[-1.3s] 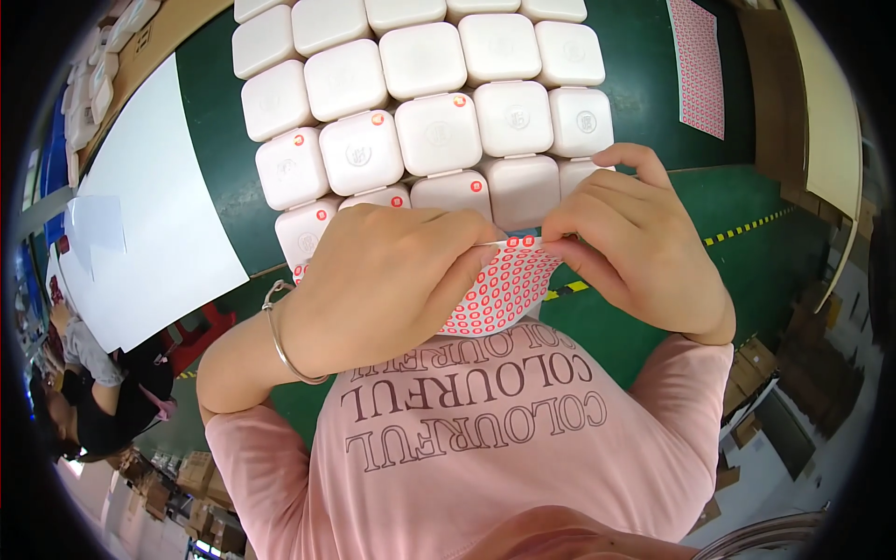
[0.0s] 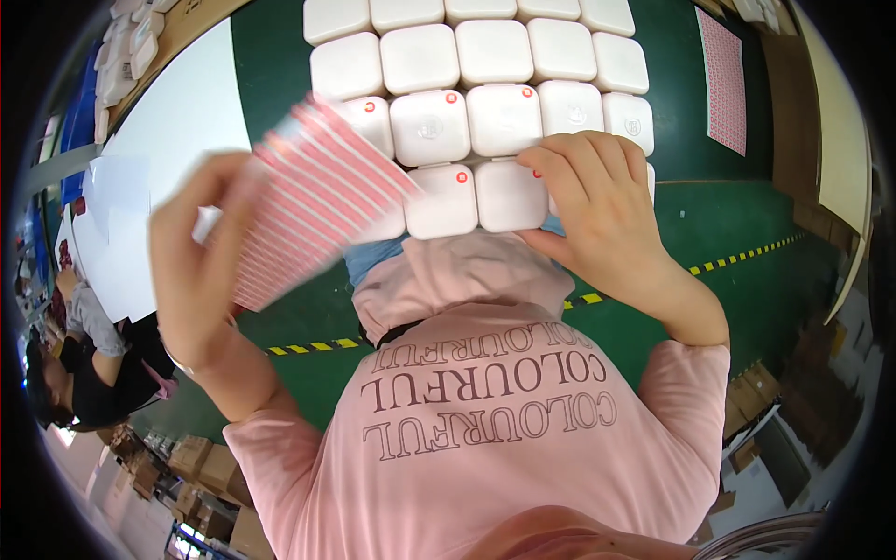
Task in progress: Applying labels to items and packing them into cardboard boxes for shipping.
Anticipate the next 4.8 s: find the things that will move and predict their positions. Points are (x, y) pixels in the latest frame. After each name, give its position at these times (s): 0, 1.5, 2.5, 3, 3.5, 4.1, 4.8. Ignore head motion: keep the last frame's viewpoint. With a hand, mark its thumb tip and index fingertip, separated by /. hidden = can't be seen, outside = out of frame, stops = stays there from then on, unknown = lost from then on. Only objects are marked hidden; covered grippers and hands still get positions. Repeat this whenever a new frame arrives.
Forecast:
sheet of red round stickers: (315, 199) (194, 141) stops
pale pink square case: (511, 195) (433, 158) (491, 23) hidden hidden hidden hidden
left hand: (251, 189)/(256, 174) (465, 209)/(424, 106) (491, 66)/outside unknown
right hand: (537, 225)/(527, 159) (512, 197)/(446, 100) (586, 79)/outside unknown

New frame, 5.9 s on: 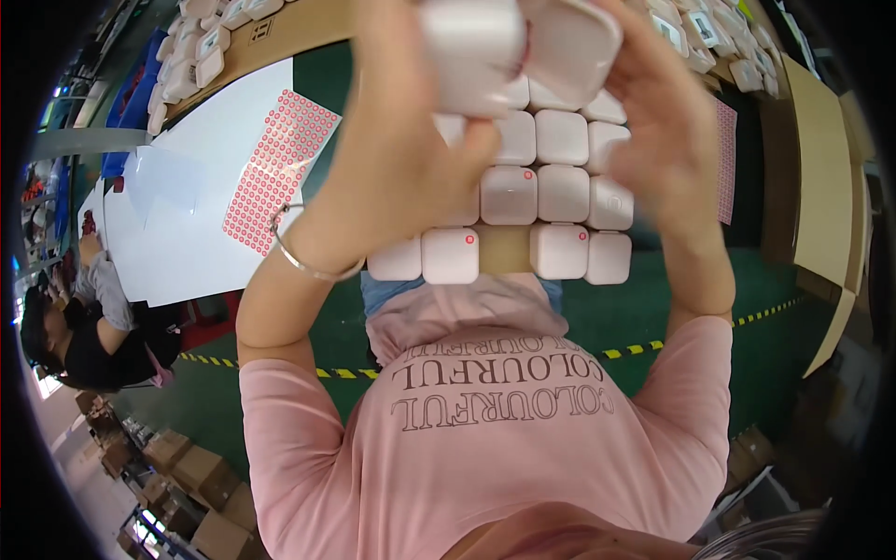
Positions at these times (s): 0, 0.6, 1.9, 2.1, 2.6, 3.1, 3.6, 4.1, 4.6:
sheet of red round stickers: (280, 171) (286, 171) (513, 245) (509, 242) (492, 229) (473, 219) (456, 221) (435, 217) (425, 216)
pale pink square case: (507, 53) (515, 246) hidden hidden hidden (510, 253) stops
left hand: (516, 106)/outside (268, 154)/(246, 143) (516, 219)/(513, 214) (515, 207)/(510, 209) (495, 190)/(491, 190) (475, 183)/(471, 182) (462, 188)/(458, 183) (435, 179)/(432, 178) (437, 183)/(433, 180)
right hand: (605, 125)/outside (501, 277)/(484, 244) (593, 224)/(605, 217) (594, 217)/(601, 208) (592, 124)/(596, 117) (566, 161)/(573, 150) (541, 178)/(546, 169) (537, 119)/(552, 115) (495, 177)/(495, 162)

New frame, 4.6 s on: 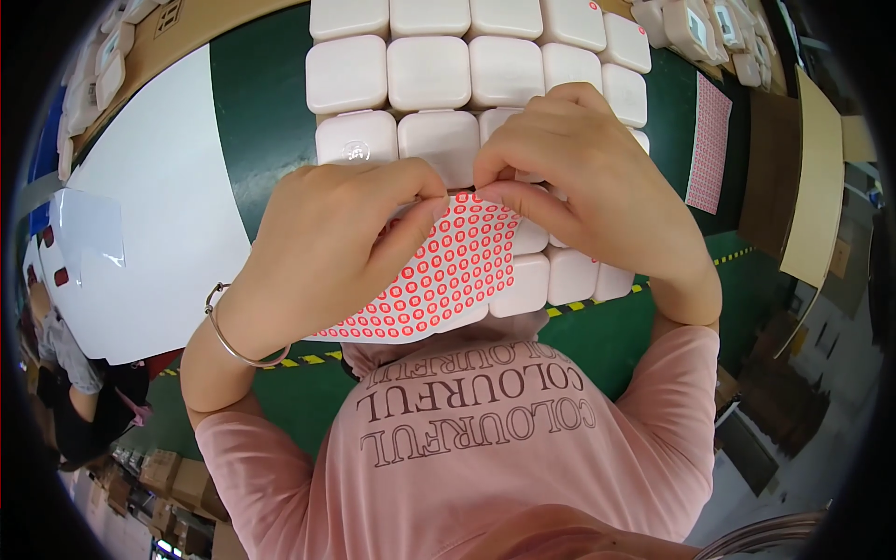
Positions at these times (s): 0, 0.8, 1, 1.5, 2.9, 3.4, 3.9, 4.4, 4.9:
sheet of red round stickers: (423, 270) (429, 266) (425, 267) (419, 270) (377, 210) (366, 200) (370, 193) (386, 188) (398, 183)
left hand: (424, 207)/(417, 201) (411, 206)/(408, 198) (412, 206)/(408, 198) (407, 208)/(400, 206) (398, 149)/(386, 146) (382, 139)/(366, 139) (386, 129)/(370, 126) (409, 124)/(390, 128) (422, 123)/(404, 124)
right hand: (502, 198)/(505, 183) (501, 160)/(508, 138) (481, 196)/(474, 177) (471, 121)/(478, 106) (459, 152)/(457, 129) (438, 46)/(443, 36) (462, 102)/(460, 86) (501, 76)/(505, 60) (520, 64)/(526, 56)

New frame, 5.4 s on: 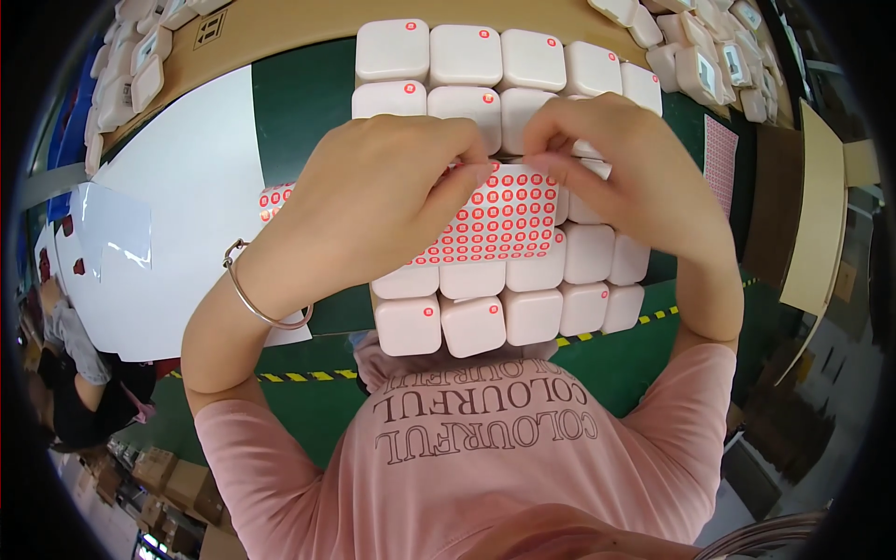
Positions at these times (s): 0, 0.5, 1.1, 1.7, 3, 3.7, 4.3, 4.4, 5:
sheet of red round stickers: (455, 224) (474, 224) (515, 251) (533, 240) (555, 337) (561, 340) (572, 354) (569, 356) (579, 362)
left hand: (473, 172)/(459, 166) (481, 177)/(494, 161) (542, 192)/(547, 148) (549, 189)/(550, 145) (558, 323)/(551, 309) (560, 332)/(556, 317) (584, 342)/(579, 328) stops
right hand: (550, 158)/(554, 144) (572, 89)/(591, 87) (603, 195)/(606, 183) (618, 107)/(628, 106) (631, 241)/(633, 234) (613, 266)/(627, 247) (619, 330)/(624, 321) (618, 331)/(622, 324) (619, 340)/(622, 326)

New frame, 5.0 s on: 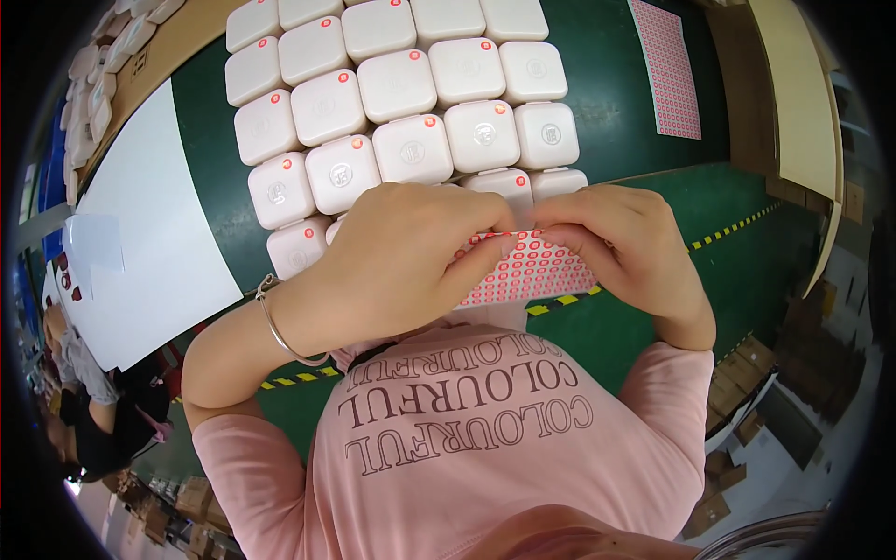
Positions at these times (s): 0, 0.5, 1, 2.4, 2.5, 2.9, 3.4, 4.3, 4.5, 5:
sheet of red round stickers: (493, 276) (490, 288) (545, 246) (515, 224) (514, 221) (490, 245) (496, 249) (512, 200) (497, 199) (493, 182)
left hand: (497, 246)/(492, 236) (512, 246)/(513, 243) (510, 245)/(520, 231) (508, 196)/(524, 191) (504, 194)/(521, 188) (525, 190)/(529, 195) (530, 188)/(553, 182) (496, 174)/(513, 159) (493, 160)/(514, 138) (497, 141)/(515, 77)
right hand: (549, 242)/(541, 218) (560, 242)/(559, 227) (590, 180)/(596, 173) (578, 186)/(581, 175) (581, 183)/(579, 169) (586, 187)/(582, 172) (600, 183)/(592, 169) (569, 113)/(578, 105) (571, 134)/(573, 114) (554, 141)/(547, 116)

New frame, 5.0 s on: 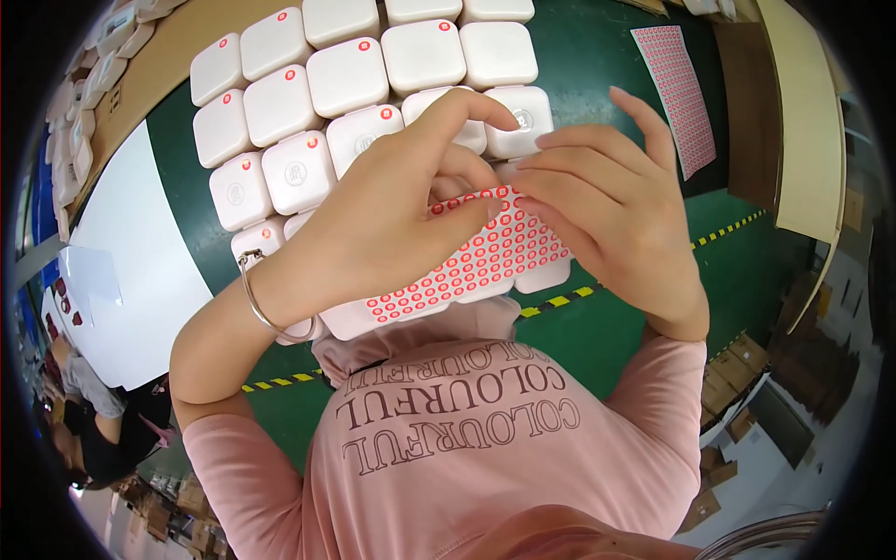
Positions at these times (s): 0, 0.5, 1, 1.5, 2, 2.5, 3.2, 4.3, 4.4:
sheet of red round stickers: (476, 255) (467, 262) (482, 245) (484, 231) (460, 242) (459, 257) (172, 210) (153, 199) (153, 199)
left hand: (482, 209)/(504, 136) (482, 206)/(500, 129) (475, 214)/(502, 128) (457, 219)/(487, 121) (469, 210)/(480, 108) (441, 241)/(452, 132) (148, 237)/(120, 220) (184, 120)/(198, 88) (184, 121)/(197, 89)
right hand: (541, 208)/(535, 185) (534, 196)/(536, 187) (555, 129)/(561, 120) (546, 102)/(562, 87) (524, 184)/(523, 173) (539, 51)/(543, 47) (542, 15)/(536, 12) (527, 1)/(518, 14) (529, 1)/(519, 14)

